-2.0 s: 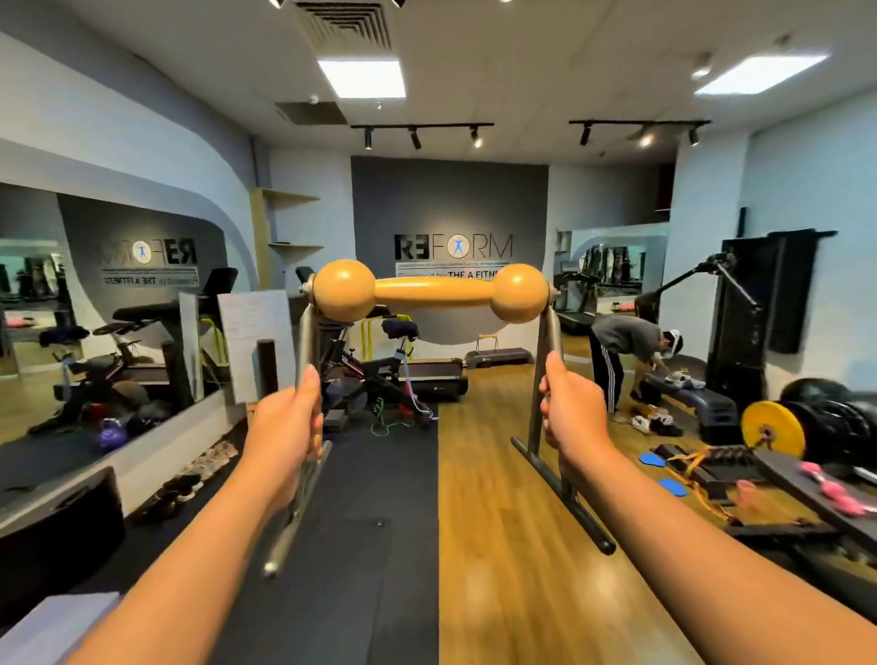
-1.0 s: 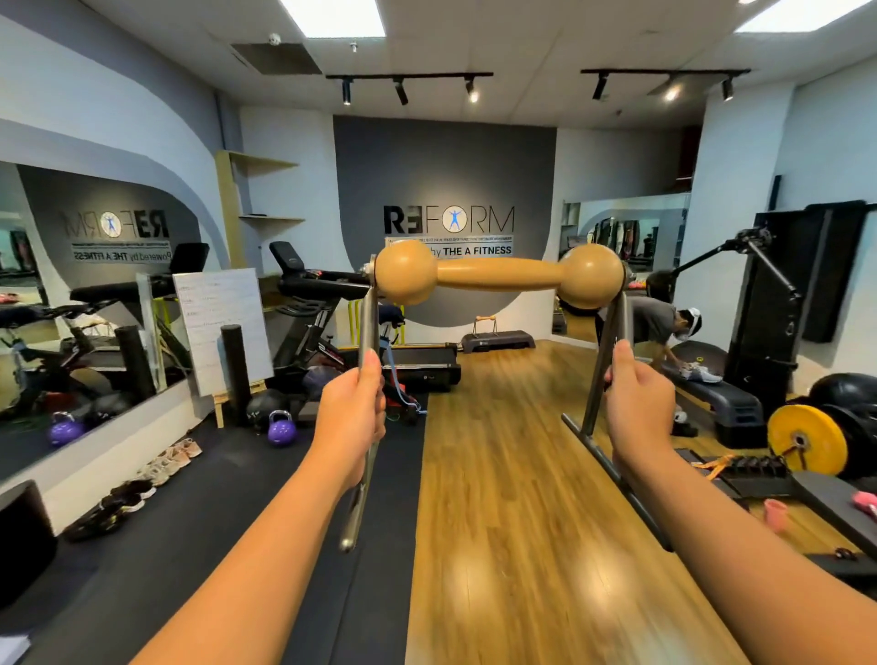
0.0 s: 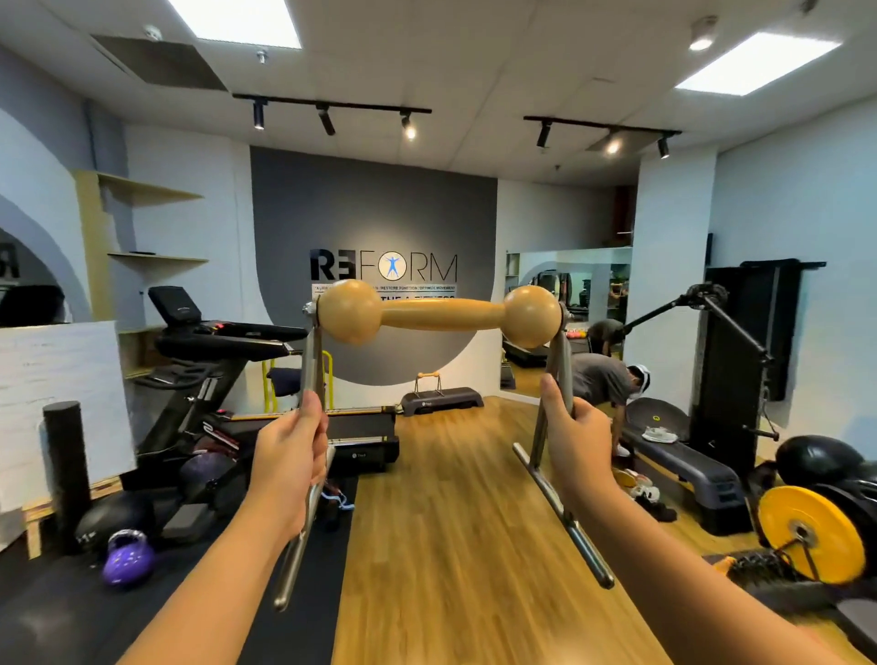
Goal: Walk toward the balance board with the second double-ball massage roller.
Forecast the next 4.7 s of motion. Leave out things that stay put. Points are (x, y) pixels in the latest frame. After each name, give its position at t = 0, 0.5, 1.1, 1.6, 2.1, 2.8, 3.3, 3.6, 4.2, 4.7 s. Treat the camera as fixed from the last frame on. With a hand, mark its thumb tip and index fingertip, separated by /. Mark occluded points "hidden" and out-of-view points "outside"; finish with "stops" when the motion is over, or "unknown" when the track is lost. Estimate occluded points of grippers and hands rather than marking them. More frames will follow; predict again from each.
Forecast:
wooden double-ball massage roller on metal stand: (441, 314) (427, 305) (425, 298) (441, 294) (435, 289) (441, 291) (447, 292) (445, 293) (450, 296) (452, 296)
left hand: (316, 387)/(325, 427) (361, 345)/(367, 367) (382, 323)/(385, 339) (409, 314)/(412, 325) (409, 306)/(411, 315) (422, 303)/(423, 311) (429, 304)/(429, 311) (429, 300)/(429, 309) (431, 304)/(434, 310) (435, 305)/(439, 310)
right hand: (549, 370)/(540, 414) (481, 346)/(488, 361) (460, 326)/(463, 337) (469, 312)/(470, 323) (459, 305)/(460, 314) (461, 303)/(463, 309) stops

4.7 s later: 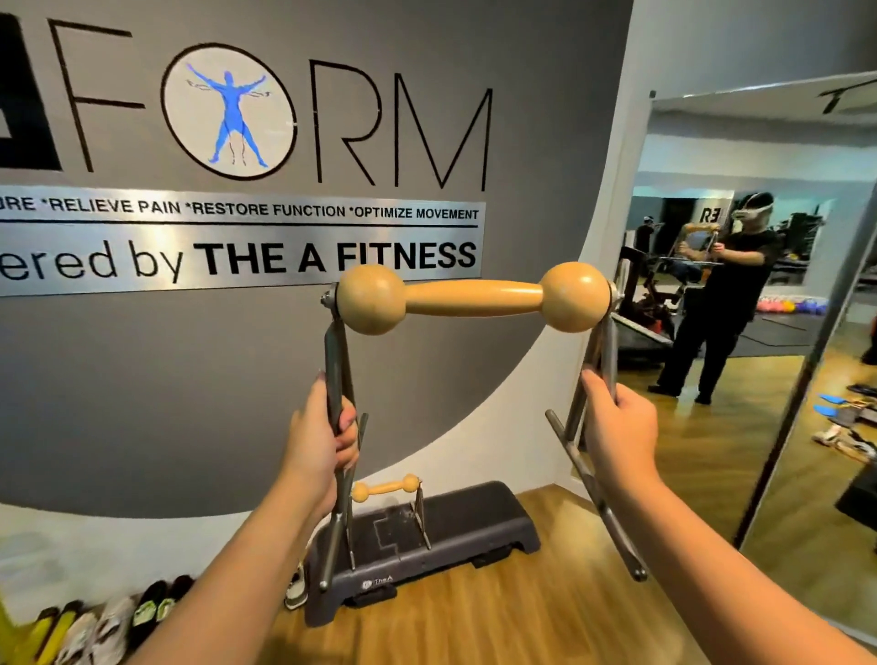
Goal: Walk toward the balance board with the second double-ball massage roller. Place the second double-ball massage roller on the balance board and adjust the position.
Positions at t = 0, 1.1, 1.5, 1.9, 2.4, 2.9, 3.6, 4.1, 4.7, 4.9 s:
wooden double-ball massage roller on metal stand: (474, 298) (479, 316) (488, 353) (489, 398) (482, 451) (482, 462) stops
left hand: (324, 376)/(345, 430) (419, 344)/(426, 359) (443, 390)/(449, 387) (447, 431)/(453, 429) (445, 479)/(452, 477) (446, 491)/(453, 489) (446, 495)/(455, 493) (450, 508)/(453, 514) (434, 460)/(425, 457) (424, 464)/(405, 451)
right hand: (589, 371)/(588, 410) (522, 349)/(522, 357) (522, 379)/(528, 385) (516, 418)/(517, 422) (509, 468)/(511, 471) (506, 476)/(507, 479) (504, 485)/(506, 486) (505, 518)/(508, 523) (477, 462)/(477, 455) (474, 455)/(475, 447)

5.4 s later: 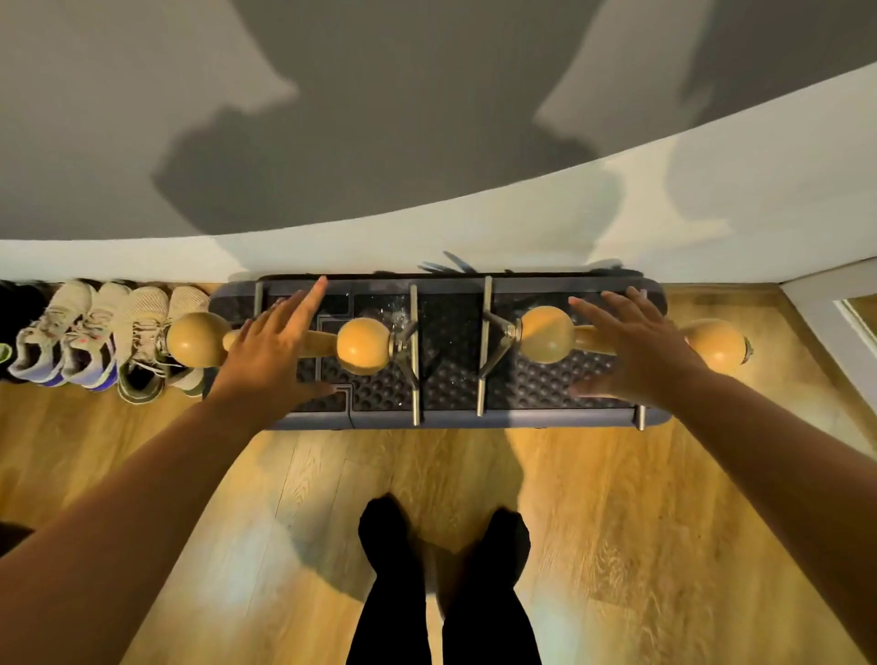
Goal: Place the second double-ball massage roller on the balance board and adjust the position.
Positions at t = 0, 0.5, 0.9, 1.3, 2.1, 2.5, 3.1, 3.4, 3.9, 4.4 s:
wooden double-ball massage roller on metal stand: (623, 340) (627, 337) (624, 344) (601, 346) (598, 332) (594, 332) stops
wooden double-ball massage roller on metal stand: (281, 343) (274, 344) (278, 345) (291, 356) (340, 334) stops
left hand: (334, 395)/(317, 282) (331, 361)/(320, 351) (332, 357)/(310, 356) (340, 365)/(324, 362) (386, 345)/(370, 338) stops
right hand: (571, 396)/(577, 300) (586, 353)/(585, 343) (600, 354)/(590, 351) (575, 358)/(564, 352) (571, 348)/(568, 344) (571, 347)/(565, 345) (568, 346)/(559, 341) (568, 349)/(555, 342) (562, 349)/(552, 340) (552, 354)/(552, 333)

